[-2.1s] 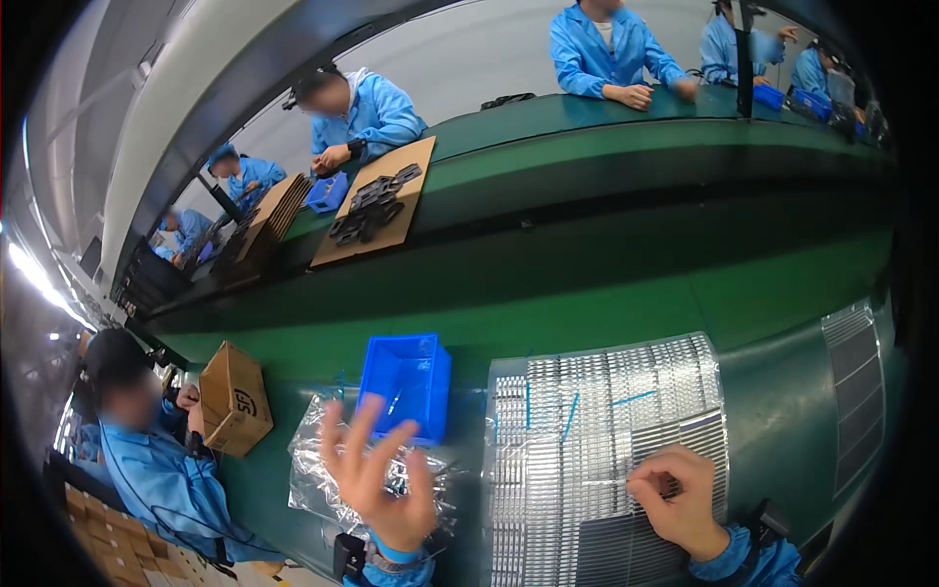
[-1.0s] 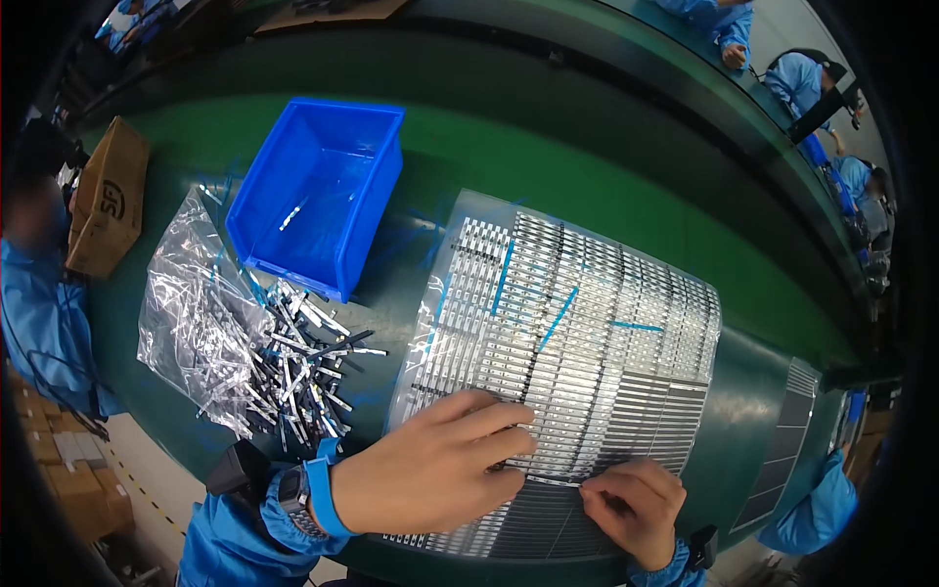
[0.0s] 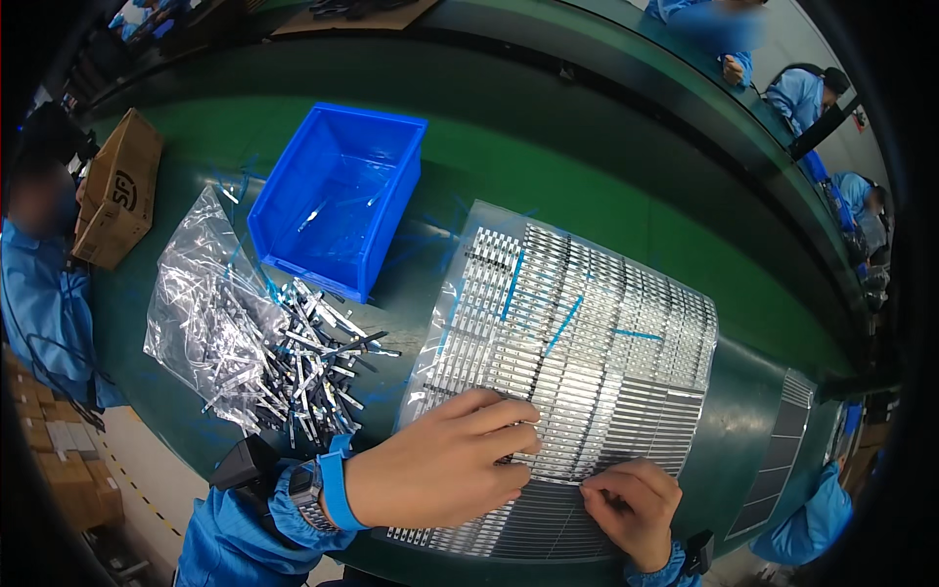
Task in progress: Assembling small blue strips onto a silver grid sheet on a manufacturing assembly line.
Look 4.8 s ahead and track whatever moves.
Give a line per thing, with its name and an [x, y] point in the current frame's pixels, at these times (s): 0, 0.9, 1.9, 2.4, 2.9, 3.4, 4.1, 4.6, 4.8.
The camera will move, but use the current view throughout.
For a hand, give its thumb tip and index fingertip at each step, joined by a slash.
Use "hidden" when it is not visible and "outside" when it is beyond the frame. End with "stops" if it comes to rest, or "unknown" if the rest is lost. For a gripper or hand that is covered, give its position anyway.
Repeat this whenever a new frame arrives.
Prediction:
left hand: [517, 501]/[510, 484] [512, 502]/[526, 488] [510, 492]/[544, 481] [509, 501]/[552, 484] [510, 496]/[551, 483] [512, 501]/[556, 484] [518, 501]/[535, 488] [513, 500]/[521, 485] [516, 500]/[522, 486]
right hand: [585, 487]/[590, 483] [581, 487]/[585, 480] [571, 489]/[577, 479] [570, 489]/[578, 481] [572, 486]/[579, 479] [583, 481]/[593, 471] [558, 483]/[578, 469] stops

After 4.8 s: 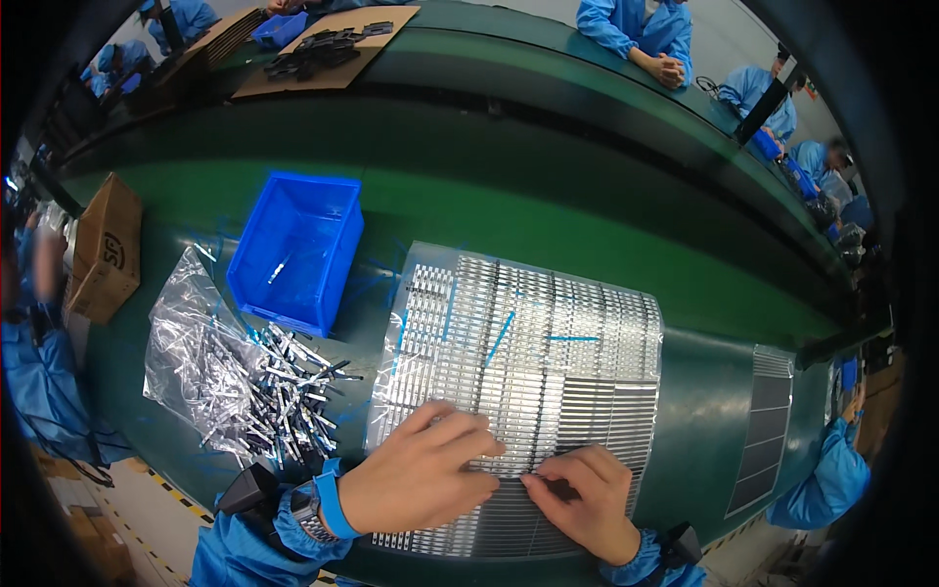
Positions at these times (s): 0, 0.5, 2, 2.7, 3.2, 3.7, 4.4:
thin silver strip: hidden hidden hidden [376, 417] [522, 465] [527, 476] [528, 479]
left hand: [486, 501]/[490, 488] [488, 503]/[493, 488] [335, 366]/[331, 360] [368, 414]/[383, 413] [514, 478]/[522, 460] [517, 478]/[512, 465] [518, 483]/[515, 472]
right hand: [525, 479]/[542, 473] [516, 475]/[534, 468] [516, 460]/[536, 450] [525, 464]/[541, 452] [524, 475]/[531, 463] [529, 479]/[530, 471] [530, 482]/[531, 472]

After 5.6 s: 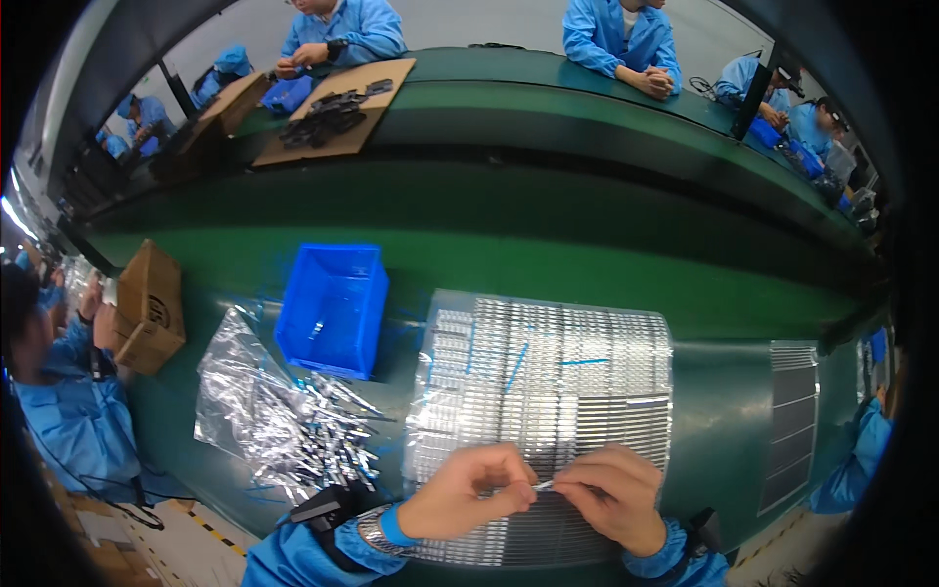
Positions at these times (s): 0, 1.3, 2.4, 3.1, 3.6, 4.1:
left hand: [527, 496]/[523, 494] [499, 507]/[503, 494] [505, 519]/[507, 503] [501, 517]/[516, 501] [500, 514]/[529, 500] [505, 515]/[536, 503]
right hand: [553, 487]/[561, 478] [573, 499]/[574, 493] [579, 505]/[579, 498] [577, 504]/[578, 496] [574, 505]/[574, 496] [571, 507]/[570, 496]

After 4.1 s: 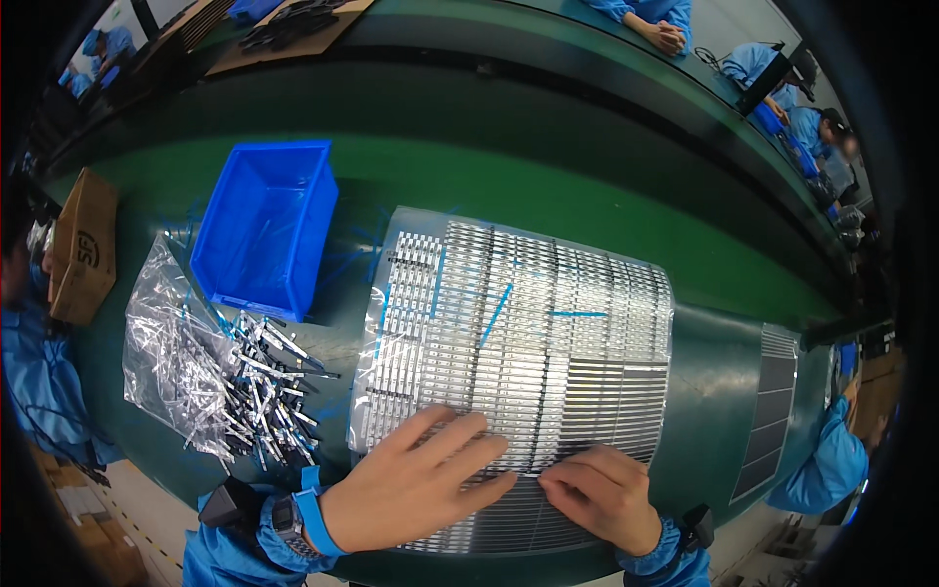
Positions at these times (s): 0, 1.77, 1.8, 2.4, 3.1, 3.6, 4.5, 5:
thin silver strip: hidden hidden hidden hidden [470, 413] [512, 478] [515, 463] [517, 471]
left hand: [472, 495]/[509, 481] [331, 371]/[333, 362] [330, 370]/[331, 363] [325, 375]/[325, 368] [456, 419]/[465, 407] [490, 490]/[511, 481] [491, 464]/[491, 449] [503, 475]/[506, 464]
right hand: [546, 484]/[547, 474] [527, 469]/[546, 450] [527, 469]/[545, 450] [522, 469]/[539, 453] [518, 476]/[537, 453] [510, 490]/[515, 475] [524, 469]/[533, 452] [522, 473]/[526, 460]

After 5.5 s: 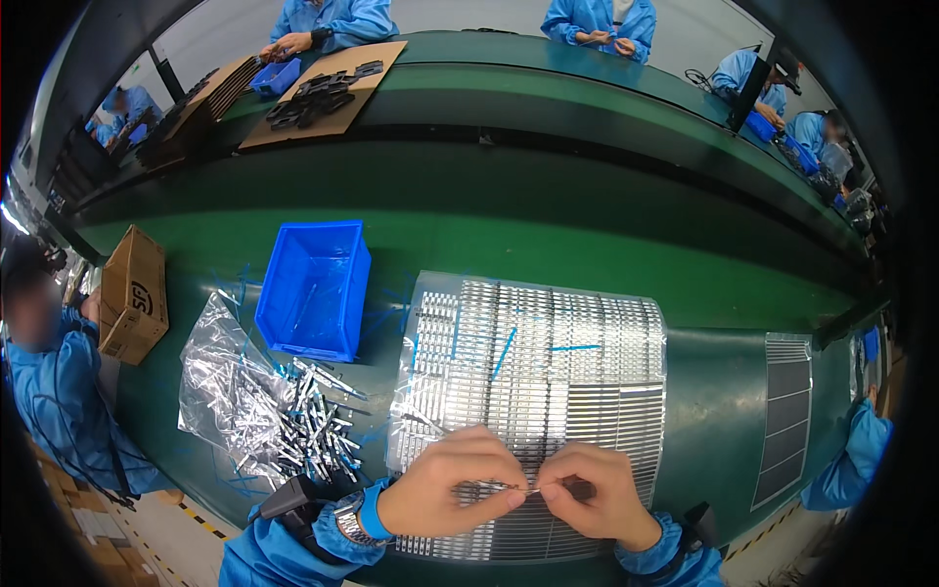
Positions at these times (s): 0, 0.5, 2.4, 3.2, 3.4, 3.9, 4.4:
thin silver strip: [533, 492] [533, 511] [530, 494] stops
left hand: [521, 499]/[522, 490] [516, 517]/[517, 511] [475, 511]/[483, 499] [478, 513]/[491, 499] [481, 513]/[491, 499] [485, 513]/[492, 498] [481, 511]/[499, 499]
right hand: [538, 489]/[539, 482] [536, 490]/[534, 481] [564, 501]/[569, 495] stops

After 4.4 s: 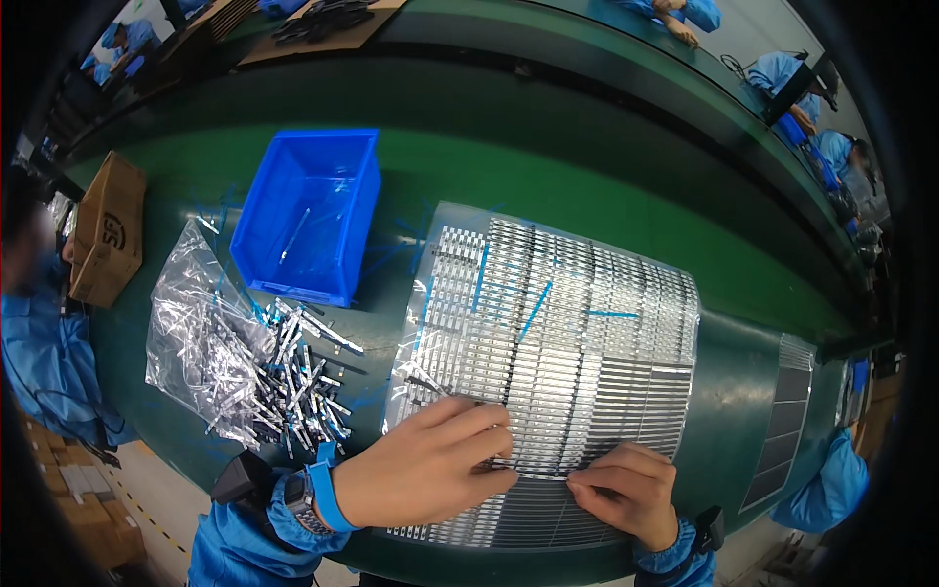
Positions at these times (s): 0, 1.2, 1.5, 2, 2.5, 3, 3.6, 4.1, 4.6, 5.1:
silver strip with dark backing: [425, 384] [425, 384] [425, 384] [425, 384] [425, 384] [425, 384] [457, 372] [441, 359] [459, 369] [479, 405]
right hand: [573, 484]/[575, 478] [567, 485]/[569, 476] [566, 485]/[568, 478] [567, 485]/[571, 477] [567, 471]/[578, 459] [563, 469]/[578, 439] [554, 469]/[569, 443] [552, 463]/[568, 441] stops

